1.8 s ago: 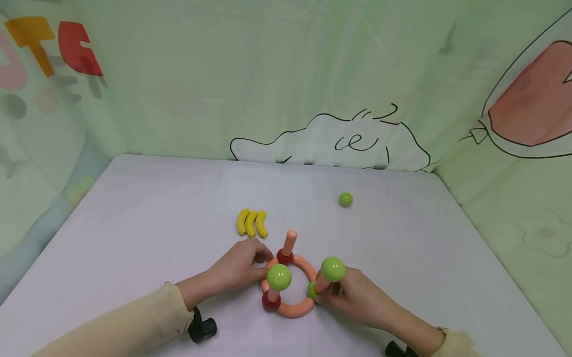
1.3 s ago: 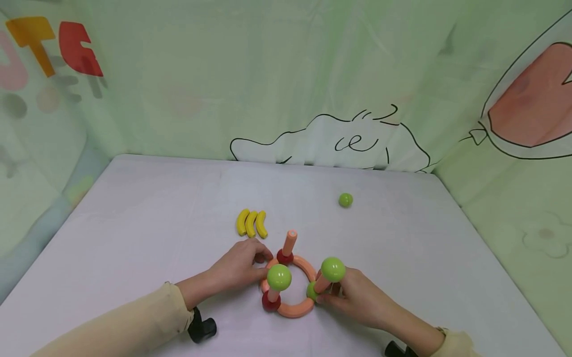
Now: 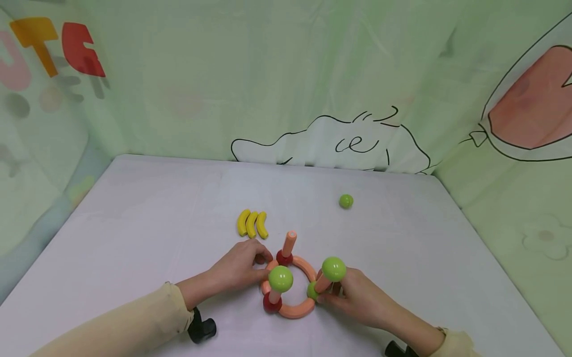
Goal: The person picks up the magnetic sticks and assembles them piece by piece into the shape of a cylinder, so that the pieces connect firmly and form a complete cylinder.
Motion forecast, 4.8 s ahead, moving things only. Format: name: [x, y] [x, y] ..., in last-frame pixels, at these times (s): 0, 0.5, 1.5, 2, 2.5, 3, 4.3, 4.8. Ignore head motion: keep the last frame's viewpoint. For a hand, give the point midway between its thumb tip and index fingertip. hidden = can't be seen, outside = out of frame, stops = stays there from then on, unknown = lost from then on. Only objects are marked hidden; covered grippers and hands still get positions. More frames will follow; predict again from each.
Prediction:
curved yellow magnetic stick: [261, 225] [261, 225] [261, 225] [261, 225] [261, 225] [261, 225] [302, 237] [337, 228]
right hand: [329, 296] [329, 296] [331, 284] [331, 283] [330, 282] [312, 232] [317, 238] [349, 232]

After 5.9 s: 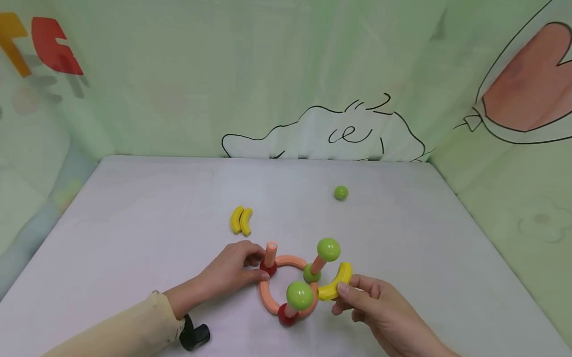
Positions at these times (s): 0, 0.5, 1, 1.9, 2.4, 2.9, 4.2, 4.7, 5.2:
curved yellow magnetic stick: [339, 285] [334, 284] [328, 288] [327, 286] [328, 287] [328, 285] [325, 290] [321, 295] [322, 294]
left hand: [283, 268] [282, 268] [282, 269] [282, 269] [283, 268] [283, 269] [284, 264] [279, 271] [283, 286]
right hand: [346, 285] [341, 283] [338, 291] [335, 288] [352, 273] [327, 276] [329, 283] unknown

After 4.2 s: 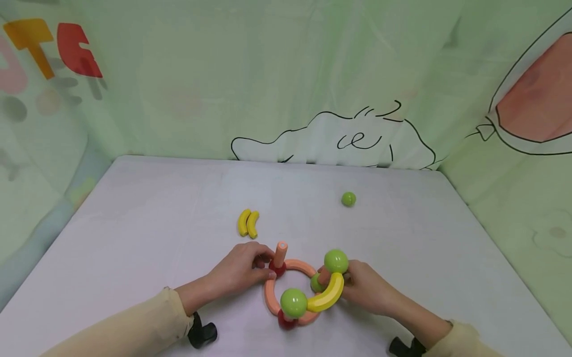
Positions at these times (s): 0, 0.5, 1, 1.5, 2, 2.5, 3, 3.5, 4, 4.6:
curved yellow magnetic stick: [330, 296] [326, 300] [327, 300] [314, 299] [309, 303] [301, 297] [291, 285] [276, 277] [276, 274] [273, 264]
left hand: [289, 268] [284, 275] [288, 290] [283, 282] [292, 299] [289, 300] [288, 286] [285, 272] [289, 270] [292, 276]

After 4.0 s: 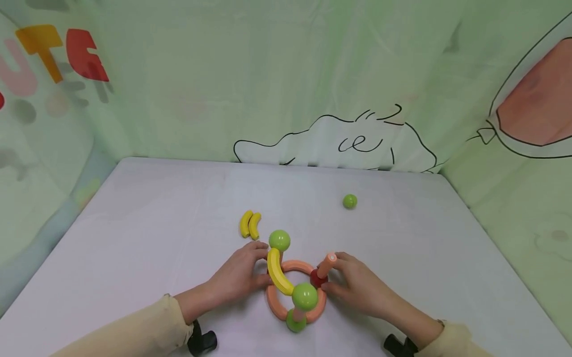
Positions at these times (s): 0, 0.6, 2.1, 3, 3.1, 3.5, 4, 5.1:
curved yellow magnetic stick: [277, 275] [274, 265] [281, 242] [284, 238] stops
green magnetic ball: [349, 201] [349, 201] [349, 201] [349, 201] [349, 201] [349, 201] [352, 208] [343, 277]
right hand: [334, 283] [337, 297] [331, 294] [348, 249] [353, 232] [361, 202] [363, 209] [350, 276]

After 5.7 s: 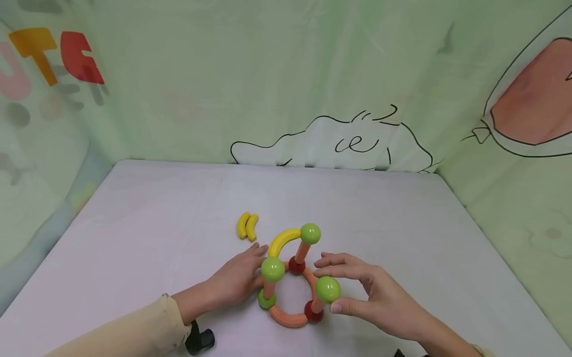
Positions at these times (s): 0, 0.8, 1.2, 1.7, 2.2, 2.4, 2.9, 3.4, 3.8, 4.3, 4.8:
magnetic ring structure with orange posts: [293, 290] [293, 290] [293, 290] [293, 290] [294, 291] [294, 291] [295, 291] [304, 295] [303, 296] [299, 294] [297, 294]
curved yellow magnetic stick: [282, 239] [282, 239] [282, 239] [282, 239] [282, 239] [282, 239] [282, 240] [285, 256] [283, 260] [278, 275] [277, 280]
green magnetic ball: [328, 290] [327, 291] [327, 291] [326, 291] [327, 291] [327, 291] [331, 291] [348, 283] [347, 282] [340, 264] [335, 260]
left hand: [285, 276] [286, 274] [286, 274] [285, 276] [286, 277] [286, 278] [287, 280] [293, 275] [297, 274] [298, 288] [293, 288]
right hand: [335, 289] [333, 291] [334, 292] [333, 289] [336, 294] [329, 302] [329, 308] [331, 298] [336, 298] [338, 293] [332, 294]

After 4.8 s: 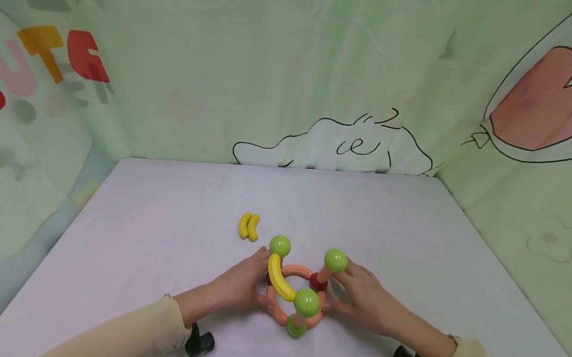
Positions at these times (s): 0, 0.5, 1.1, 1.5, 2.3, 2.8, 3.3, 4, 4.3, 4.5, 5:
green magnetic ball: [336, 261] [331, 258] [330, 251] stops
curved yellow magnetic stick: [252, 227] [252, 227] [252, 227] [252, 227] [252, 227] [252, 227] [252, 227] [268, 230] [291, 241] [292, 241] [313, 235]
right hand: [333, 294] [328, 286] [327, 282] [327, 282] [328, 297] [334, 285] [294, 238] [286, 233] [305, 240] [309, 243] [329, 238]

